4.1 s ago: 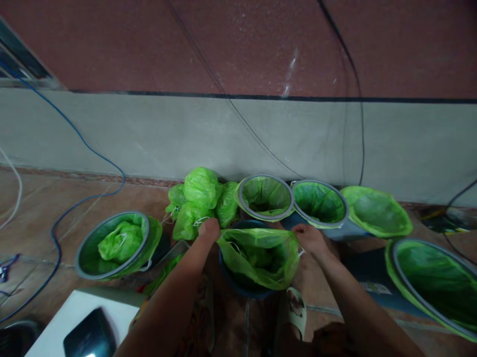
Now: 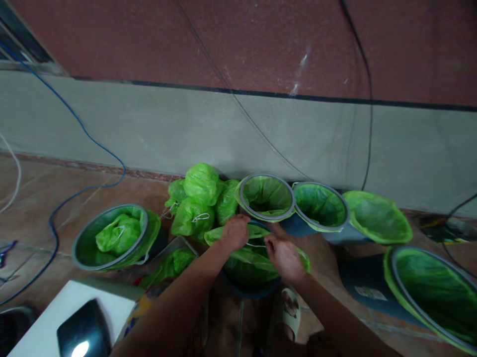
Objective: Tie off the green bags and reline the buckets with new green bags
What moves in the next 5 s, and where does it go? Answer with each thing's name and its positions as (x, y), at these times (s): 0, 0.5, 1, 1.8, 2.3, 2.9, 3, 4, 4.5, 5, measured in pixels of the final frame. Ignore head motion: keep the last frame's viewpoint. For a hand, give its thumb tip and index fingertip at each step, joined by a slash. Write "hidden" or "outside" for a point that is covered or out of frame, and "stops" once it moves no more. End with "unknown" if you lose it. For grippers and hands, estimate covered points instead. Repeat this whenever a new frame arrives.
green drawstring bag: (253, 254) (255, 252) (255, 252) (251, 254) (244, 250) (245, 248) (245, 248) (247, 246) (249, 248) (251, 245)
left hand: (246, 229)/(250, 222) (247, 238)/(255, 233) (250, 242)/(255, 241) (250, 220)/(249, 226) (242, 210)/(244, 216) (247, 216)/(249, 222) (246, 215)/(248, 221) (249, 212)/(251, 217) stops

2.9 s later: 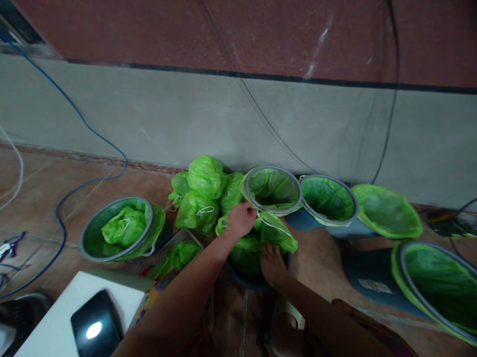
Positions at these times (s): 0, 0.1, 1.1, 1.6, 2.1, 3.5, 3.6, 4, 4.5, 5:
green drawstring bag: (252, 242) (251, 241) (255, 240) (257, 242) (259, 239) (260, 251) (262, 248) (262, 235) (264, 232) (263, 230)
left hand: (254, 209)/(256, 216) (254, 209)/(256, 215) (257, 206)/(259, 212) (257, 207)/(259, 212) (259, 206)/(261, 212) (274, 237)/(272, 231) (266, 253)/(268, 247) (258, 265)/(258, 260) (260, 252)/(257, 250) (263, 249)/(261, 249)
right hand: (263, 262)/(260, 256) (261, 260)/(258, 255) (265, 263)/(258, 264) (259, 290)/(253, 263) (264, 260)/(265, 263) (267, 281)/(262, 281) (270, 274)/(265, 277) (276, 257)/(272, 260) (273, 250)/(265, 246) (270, 252)/(264, 251)

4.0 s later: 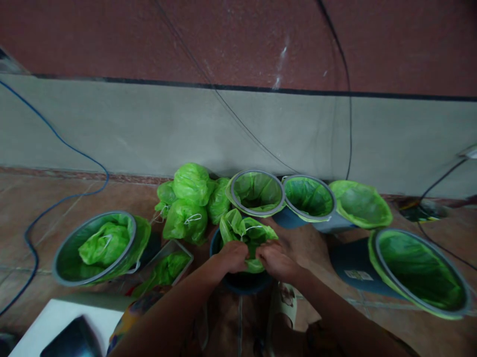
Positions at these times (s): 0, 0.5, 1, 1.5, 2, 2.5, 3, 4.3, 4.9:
green drawstring bag: (248, 238) (250, 234) (249, 233) (250, 238) (246, 247) (246, 252) (250, 255) (245, 254) (249, 253)
left hand: (246, 268)/(246, 263) (247, 255)/(244, 254) (250, 252)/(248, 252) (246, 255)/(246, 250) (251, 201)/(250, 195) (257, 216)/(260, 219) (263, 241)/(266, 250) (252, 233)/(259, 237) (257, 224)/(262, 221)
right hand: (262, 259)/(259, 262) (258, 251)/(250, 249) (256, 254)/(251, 253) (259, 239)/(255, 241) (260, 229)/(259, 222) (260, 214)/(256, 224) (277, 204)/(273, 201) (260, 230)/(254, 231) (257, 226)/(255, 229)

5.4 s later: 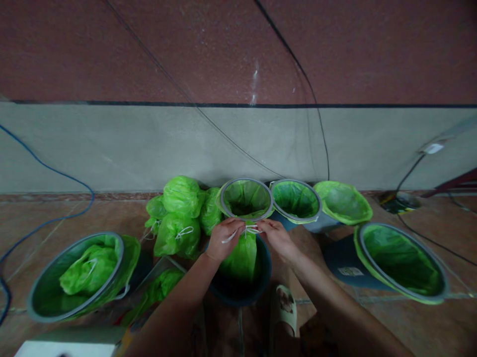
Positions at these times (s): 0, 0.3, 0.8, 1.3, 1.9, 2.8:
left hand: (245, 228)/(248, 230) (235, 229)/(235, 234) (251, 233)/(251, 234) (253, 236)/(250, 244) (245, 225)/(247, 233) (240, 235)/(242, 228)
right hand: (257, 224)/(254, 232) (262, 226)/(268, 239) (249, 228)/(255, 239) (261, 214)/(254, 215) (243, 241)/(240, 225) (247, 246)/(246, 242)

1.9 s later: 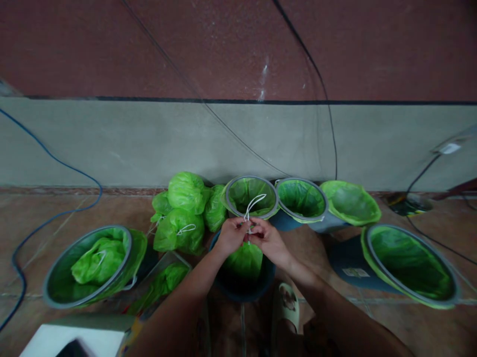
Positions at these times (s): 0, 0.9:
left hand: (252, 222)/(253, 231) (246, 232)/(248, 225)
right hand: (249, 238)/(246, 222) (253, 243)/(252, 239)

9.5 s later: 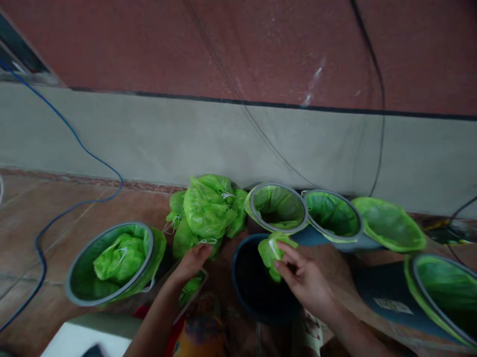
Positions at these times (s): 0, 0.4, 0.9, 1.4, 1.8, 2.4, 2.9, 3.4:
green drawstring bag: (276, 254) (275, 272) (293, 293) (279, 280) (284, 278) (276, 263) (271, 269) (280, 272)
left hand: (212, 251)/(213, 255) (277, 256)/(271, 266) (290, 271)/(299, 273) (265, 256)/(273, 258) (263, 256)/(268, 252) (209, 239)/(212, 232) (232, 233)/(241, 228) (259, 239)/(263, 229)
right hand: (274, 262)/(271, 246) (275, 294)/(266, 261) (303, 274)/(290, 261) (307, 265)/(301, 254) (312, 264)/(303, 261) (356, 271)/(341, 258) (333, 274)/(326, 258) (317, 252)/(308, 249)

